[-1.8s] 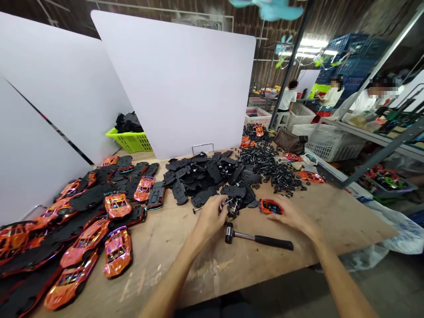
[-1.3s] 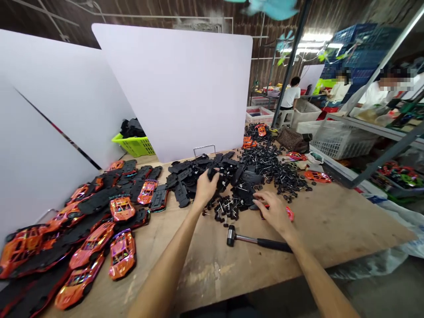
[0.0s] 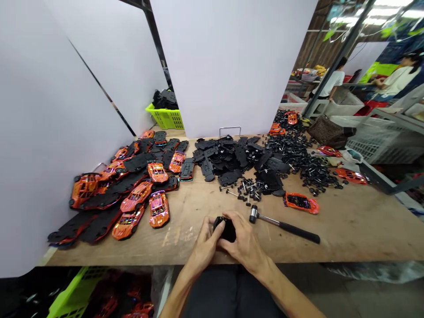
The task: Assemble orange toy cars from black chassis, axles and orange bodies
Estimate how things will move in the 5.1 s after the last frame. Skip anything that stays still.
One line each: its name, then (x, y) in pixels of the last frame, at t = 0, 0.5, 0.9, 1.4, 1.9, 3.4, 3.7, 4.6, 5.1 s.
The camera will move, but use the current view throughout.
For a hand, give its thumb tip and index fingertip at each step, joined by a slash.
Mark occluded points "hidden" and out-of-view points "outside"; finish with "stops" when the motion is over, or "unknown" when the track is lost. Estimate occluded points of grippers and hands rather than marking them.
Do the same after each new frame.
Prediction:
orange car body: (301, 203) (295, 199) (297, 210) (230, 227) (228, 234) (236, 242) (234, 242) (234, 232) (238, 239)
black chassis: (226, 229) (229, 229) (228, 228) (214, 232) hidden (236, 233) (234, 234) (235, 226) (239, 230)
axle with wheels: (242, 204) (220, 225) (220, 224) hidden hidden hidden hidden hidden hidden
left hand: (222, 225)/(218, 226) (225, 224)/(216, 222) (228, 224)/(217, 225) (210, 212)/(218, 221) (221, 224)/(212, 229) (232, 244)/(232, 232) (232, 244)/(234, 239) (250, 241)/(242, 228) (237, 235)/(236, 235)
right hand: (216, 241)/(218, 218) (299, 207)/(292, 181) (303, 221)/(303, 203) (230, 242)/(228, 221) (228, 245)/(223, 225) (241, 242)/(241, 231) (241, 238)/(240, 232) (248, 246)/(256, 220) (247, 238)/(244, 232)

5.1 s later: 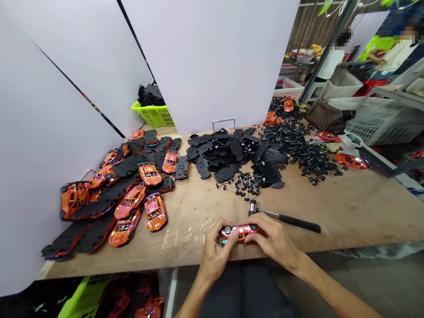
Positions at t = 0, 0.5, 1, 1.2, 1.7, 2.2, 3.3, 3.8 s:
black-handled mallet: (282, 217) (282, 217) (282, 217) (280, 216) (271, 239) (266, 231) (285, 215) (285, 215)
orange car body: (240, 233) (241, 235) (252, 244) (233, 252) (228, 288) (227, 282) (231, 232) (236, 238)
black chassis: (240, 226) (240, 227) (241, 249) (241, 260) (239, 265) (237, 259) (231, 238) hidden
left hand: (237, 231)/(237, 231) (238, 235)/(239, 231) (249, 257)/(247, 241) (246, 282)/(252, 270) (236, 275)/(249, 266) (234, 271)/(246, 263) (238, 245)/(233, 226) (241, 241)/(240, 231)
right hand: (248, 234)/(245, 228) (247, 235)/(247, 229) (256, 224)/(251, 216) (271, 216)/(272, 212) (271, 238)/(249, 233) (267, 230)/(247, 225) (244, 246)/(243, 231) (246, 239)/(246, 231)

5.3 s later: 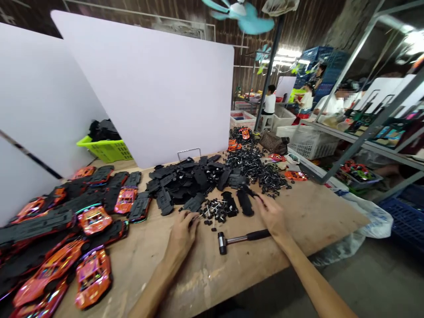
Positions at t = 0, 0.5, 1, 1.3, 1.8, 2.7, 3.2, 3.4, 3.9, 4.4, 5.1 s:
orange car body: (295, 176) (295, 176) (295, 176) (295, 176) (292, 174) (192, 265) (181, 272) (182, 274) (191, 282) (199, 283) (189, 265)
black chassis: (193, 204) (181, 247) (179, 265) (181, 261) (186, 257) (169, 281) (177, 278) (180, 276) (188, 273) (194, 275) (194, 274)
axle with wheels: hidden (188, 241) (192, 258) (196, 256) (201, 253) hidden hidden hidden hidden hidden hidden
axle with wheels: hidden hidden (197, 228) (173, 262) (175, 258) hidden hidden hidden hidden hidden hidden
left hand: (199, 218)/(201, 215) (185, 248)/(181, 231) (167, 258)/(169, 253) (174, 255)/(175, 248) (175, 256)/(168, 247) (157, 260)/(176, 261) (169, 270)/(166, 278) (170, 269)/(168, 277) (181, 294)/(184, 280) (198, 298)/(197, 286) (191, 276)/(189, 262)
right hand: (259, 200)/(257, 195) (195, 235)/(192, 237) (199, 227)/(197, 211) (180, 269)/(175, 233) (282, 179)/(279, 173) (193, 281)/(187, 254) (180, 291)/(174, 268) (183, 294)/(177, 264) (197, 279)/(197, 268) (198, 283)/(200, 274) (201, 282)/(207, 254)

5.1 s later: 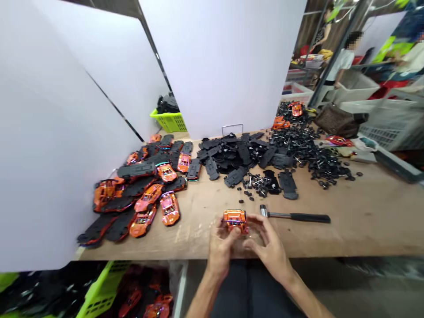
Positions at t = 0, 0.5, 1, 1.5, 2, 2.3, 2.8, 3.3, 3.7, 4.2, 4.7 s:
black-handled mallet: (294, 216) (294, 216) (294, 216) (290, 229) (285, 236) (273, 234) (294, 225) (290, 206) stops
orange car body: (235, 220) (235, 231) (256, 236) (231, 291) (227, 290) (227, 286) (232, 292) (253, 251) (256, 254) (237, 278) (122, 299)
black chassis: (237, 228) (237, 227) (240, 245) (244, 266) (241, 263) (241, 264) (242, 266) (241, 237) (242, 234) (238, 237) (162, 231)
left hand: (238, 227)/(234, 218) (235, 232)/(236, 234) (249, 251)/(246, 237) (242, 277)/(253, 269) (238, 273)/(250, 264) (238, 270)/(250, 262) (244, 266)/(251, 269) (240, 242)/(235, 226) (237, 237)/(235, 227) (237, 238)/(232, 225) (136, 236)/(106, 221)
right hand: (244, 235)/(249, 217) (243, 235)/(243, 229) (246, 232)/(245, 228) (283, 232)/(277, 228) (282, 247)/(258, 240) (272, 236)/(251, 229) (286, 223)/(274, 215) (249, 242)/(251, 229) (248, 236)/(252, 229) (248, 241)/(252, 224) (160, 216)/(173, 213)

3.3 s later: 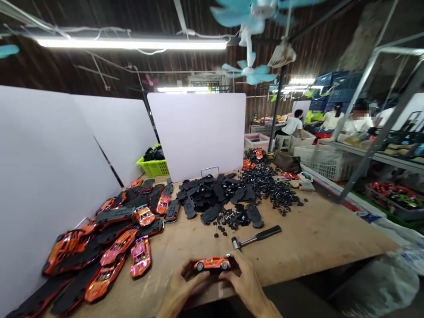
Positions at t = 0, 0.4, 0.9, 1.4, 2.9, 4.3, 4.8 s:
orange car body: (213, 263) (214, 262) (212, 266) (135, 289) hidden hidden hidden
black chassis: (213, 270) (215, 269) (211, 273) (133, 278) hidden hidden hidden
bunch of orange toy cars: (121, 261) (121, 261) (121, 261) (120, 258) (158, 255) hidden hidden
bunch of orange toy cars: hidden hidden hidden hidden (65, 279) (81, 265) outside
left hand: (210, 273)/(208, 260) (209, 272)/(209, 263) (210, 275)/(206, 262) (99, 292)/(68, 277) (125, 258)/(111, 254) (78, 293)/(27, 298) unknown
right hand: (221, 275)/(222, 261) (220, 269)/(224, 262) (219, 273)/(225, 258) (135, 257)/(148, 255) (136, 247)/(144, 237) (116, 250)/(96, 253) outside

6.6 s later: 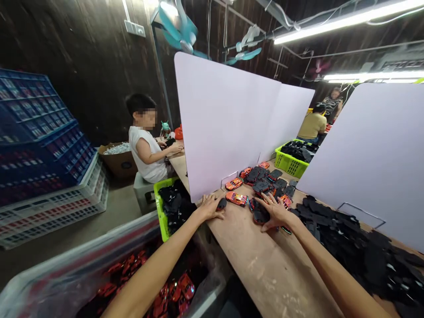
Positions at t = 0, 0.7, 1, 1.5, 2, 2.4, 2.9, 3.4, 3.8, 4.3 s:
bunch of orange toy cars: (240, 202) (244, 210) (183, 247) hidden hidden hidden hidden hidden hidden hidden
bunch of orange toy cars: hidden hidden (280, 222) (280, 222) (276, 207) (272, 219) (237, 222) hidden hidden hidden
left hand: (225, 217)/(226, 193) (237, 206)/(233, 201) (190, 240)/(183, 240) (209, 220)/(207, 216) (269, 197)/(270, 180) (249, 207)/(260, 193) (240, 225)/(236, 217) (141, 259)/(121, 255) (256, 189)/(245, 178) (256, 196)/(253, 178)
right hand: (265, 229)/(256, 198) (252, 222)/(246, 203) (190, 253)/(194, 230) (238, 212)/(242, 201) (263, 205)/(268, 198) (278, 228)/(285, 218) (243, 231)/(247, 218) (204, 235)/(207, 221) (258, 184)/(262, 176) unknown

